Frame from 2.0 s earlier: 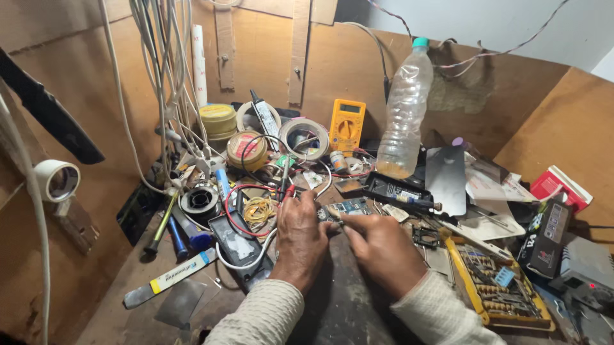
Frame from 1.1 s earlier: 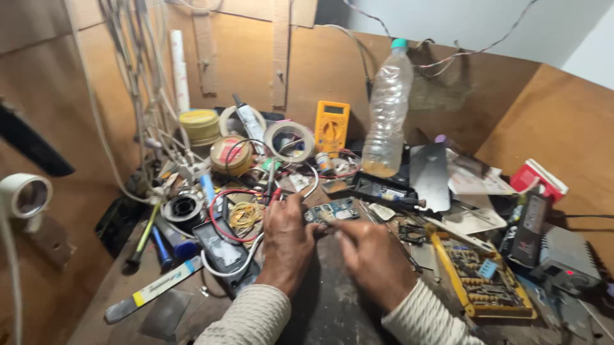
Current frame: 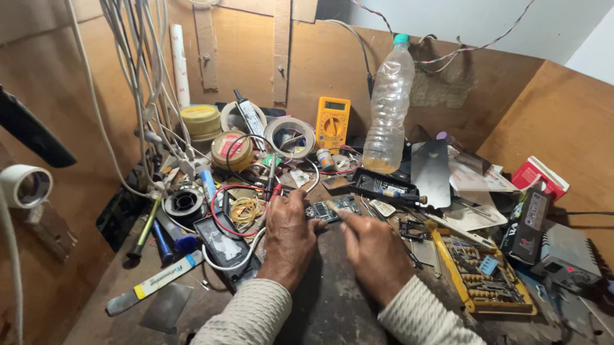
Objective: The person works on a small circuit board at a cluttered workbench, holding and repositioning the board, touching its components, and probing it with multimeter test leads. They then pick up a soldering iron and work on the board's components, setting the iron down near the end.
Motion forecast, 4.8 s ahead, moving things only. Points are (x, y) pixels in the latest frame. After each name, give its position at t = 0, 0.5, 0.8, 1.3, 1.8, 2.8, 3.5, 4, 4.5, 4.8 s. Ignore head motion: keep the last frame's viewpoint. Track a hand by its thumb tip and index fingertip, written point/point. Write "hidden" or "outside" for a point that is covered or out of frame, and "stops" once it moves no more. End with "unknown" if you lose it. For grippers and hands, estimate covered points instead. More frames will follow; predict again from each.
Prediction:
small cleaning brush: (339, 213) (356, 204) (343, 209) (352, 211) (368, 209) (362, 210) (372, 216) (367, 212) (371, 207) (378, 211)
right hand: (345, 224)/(343, 212) (358, 215)/(353, 206) (345, 211)/(343, 200) (352, 213)/(350, 200) (374, 220)/(370, 209) (369, 218)/(365, 206) (377, 227)/(375, 215) (374, 221)/(369, 211) (378, 216)/(377, 208) (383, 217)/(383, 206)

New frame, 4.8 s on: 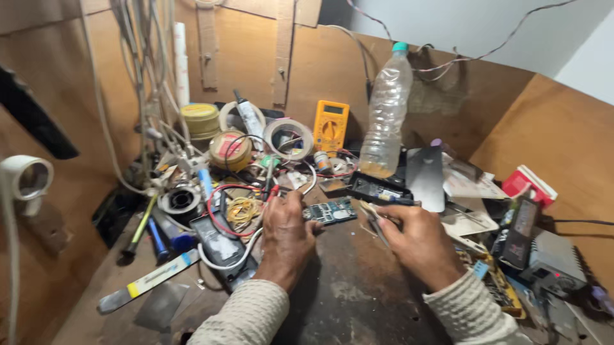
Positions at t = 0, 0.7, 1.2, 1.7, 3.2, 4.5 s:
small cleaning brush: (372, 215) (336, 212) (325, 211) (340, 225) (331, 213) (332, 211)
right hand: (378, 221)/(378, 210) (338, 220)/(336, 209) (332, 224)/(328, 211) (347, 238)/(337, 224) (336, 223)/(332, 210) (332, 216)/(329, 206)

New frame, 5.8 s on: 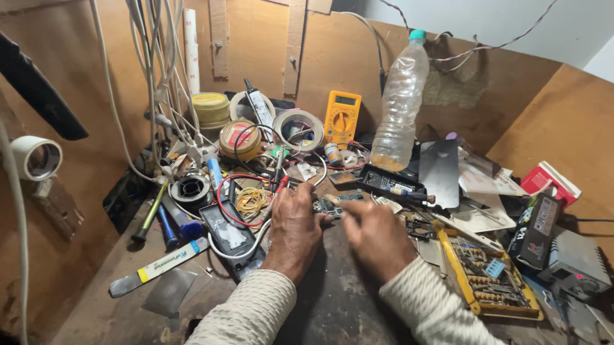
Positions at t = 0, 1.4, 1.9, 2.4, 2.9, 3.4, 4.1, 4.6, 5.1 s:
small cleaning brush: (340, 206) (345, 205) (340, 208) (342, 213) (346, 216) (358, 211) (353, 207) (345, 217) (350, 210)
right hand: (343, 216)/(341, 204) (353, 217)/(349, 206) (345, 217)/(342, 206) (349, 224)/(346, 211) (351, 225)/(347, 213) (361, 224)/(359, 212) (357, 218)/(356, 206) (354, 227)/(349, 213) (356, 219)/(354, 208)

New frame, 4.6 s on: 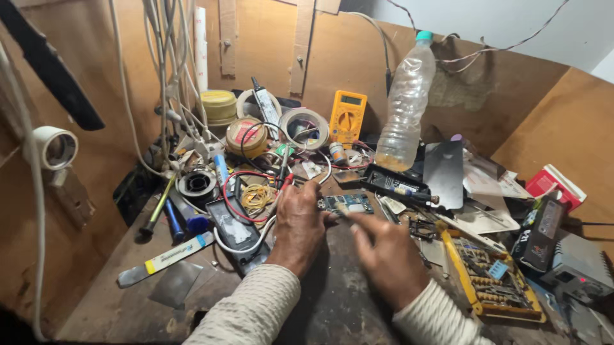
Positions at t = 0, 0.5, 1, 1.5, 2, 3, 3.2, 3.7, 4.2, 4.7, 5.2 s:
small cleaning brush: (349, 216) (354, 209) (341, 208) (353, 212) (345, 221) (349, 206) (347, 208) (344, 208) (344, 202) (350, 204) (340, 206)
right hand: (357, 226)/(353, 212) (360, 219)/(358, 208) (343, 217)/(342, 204) (358, 223)/(355, 213) (355, 231)/(351, 218) (353, 216)/(350, 208) (351, 214)/(349, 202) (350, 219)/(348, 205) (352, 213)/(348, 203) (355, 215)/(353, 202) (346, 214)/(343, 203)

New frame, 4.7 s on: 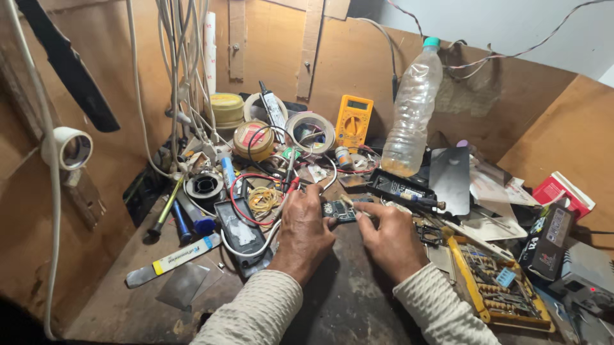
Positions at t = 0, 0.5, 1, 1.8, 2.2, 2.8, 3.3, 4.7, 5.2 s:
small cleaning brush: (355, 208) (345, 210) (345, 210) (362, 208) (359, 208) (360, 208) (356, 224) (367, 224) (353, 216)
right hand: (359, 219)/(358, 207) (351, 219)/(348, 207) (351, 217)/(347, 206) (364, 213)/(364, 203) (362, 214)/(360, 203) (363, 218)/(360, 207) (362, 231)/(359, 219) (369, 233)/(365, 220) (362, 230)/(358, 217)

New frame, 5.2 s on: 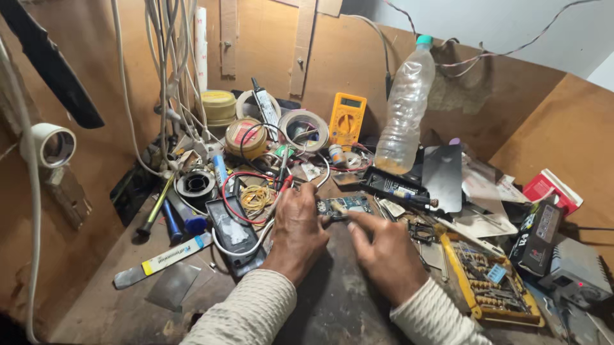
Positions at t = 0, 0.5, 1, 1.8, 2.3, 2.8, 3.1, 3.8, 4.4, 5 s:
small cleaning brush: (346, 215) (350, 207) (350, 202) (345, 204) (358, 211) (360, 213) (350, 218) (352, 216) (372, 226) (363, 204)
left hand: (322, 219)/(314, 196) (323, 219)/(313, 200) (323, 218)/(314, 194) (324, 220)/(315, 196) (325, 219)/(315, 200) (323, 217)/(314, 194) (321, 218)/(315, 195) (323, 218)/(314, 192) (322, 216)/(317, 194) (328, 222)/(324, 188)
right hand: (356, 228)/(352, 215) (354, 215)/(352, 205) (352, 211)/(348, 198) (350, 215)/(348, 204) (361, 223)/(360, 211) (364, 227)/(360, 216) (358, 231)/(355, 218) (358, 228)/(357, 214) (387, 242)/(384, 232) (363, 210)/(362, 195)

